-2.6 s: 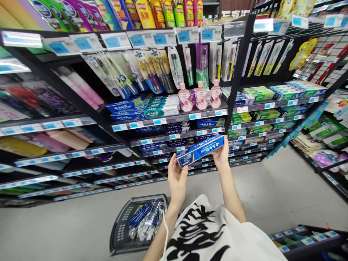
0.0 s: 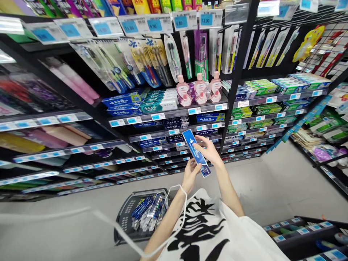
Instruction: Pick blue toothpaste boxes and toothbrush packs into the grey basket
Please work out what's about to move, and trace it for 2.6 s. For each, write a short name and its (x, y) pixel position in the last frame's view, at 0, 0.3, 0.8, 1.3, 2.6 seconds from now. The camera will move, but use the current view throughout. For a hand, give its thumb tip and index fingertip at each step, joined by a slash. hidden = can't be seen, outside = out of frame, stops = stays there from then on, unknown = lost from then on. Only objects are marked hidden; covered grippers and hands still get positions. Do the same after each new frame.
bright blue toothpaste box: (196, 152) (168, 153) (164, 159) (167, 156) (123, 162)
left hand: (200, 162)/(198, 159) (185, 158)/(180, 150) (180, 160)/(172, 152) (179, 161)/(176, 157) (122, 171)/(127, 161)
right hand: (194, 144)/(194, 136) (193, 152)/(188, 145) (188, 156)/(185, 148) (184, 155)/(180, 149) (123, 171)/(130, 163)

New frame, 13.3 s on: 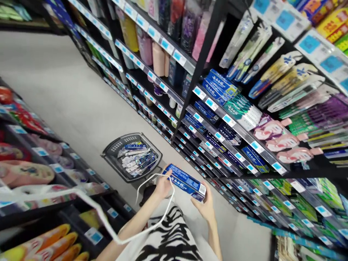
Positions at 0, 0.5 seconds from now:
bright blue toothpaste box: (185, 183) (171, 162)
left hand: (173, 172)/(173, 166) (164, 149)/(165, 147)

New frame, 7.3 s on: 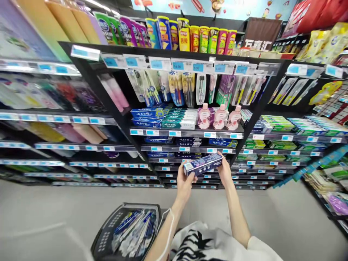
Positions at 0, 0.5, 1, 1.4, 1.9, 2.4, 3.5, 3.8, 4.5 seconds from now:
dark navy toothpaste box: (203, 165) (206, 173) (215, 184) (235, 191) (274, 195) (278, 202) (252, 192) (244, 189) (253, 208)
left hand: (193, 172)/(187, 161) (186, 173)/(185, 167) (190, 188)/(192, 178) (226, 205)/(212, 184) outside outside (240, 208)/(230, 183) (230, 200)/(220, 179) (252, 227)/(244, 201)

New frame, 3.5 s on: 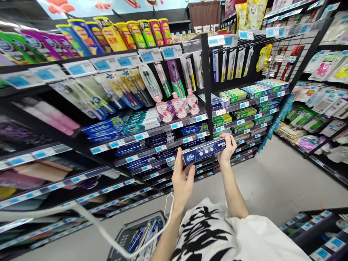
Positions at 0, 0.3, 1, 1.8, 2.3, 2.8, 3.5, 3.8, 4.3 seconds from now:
dark navy toothpaste box: (204, 151) (199, 152) (213, 165) (175, 165) stops
left hand: (194, 166)/(180, 151) (186, 164)/(176, 152) (212, 178)/(208, 163) (189, 165)/(178, 157) (185, 165)/(177, 155) (182, 165)/(178, 157) stops

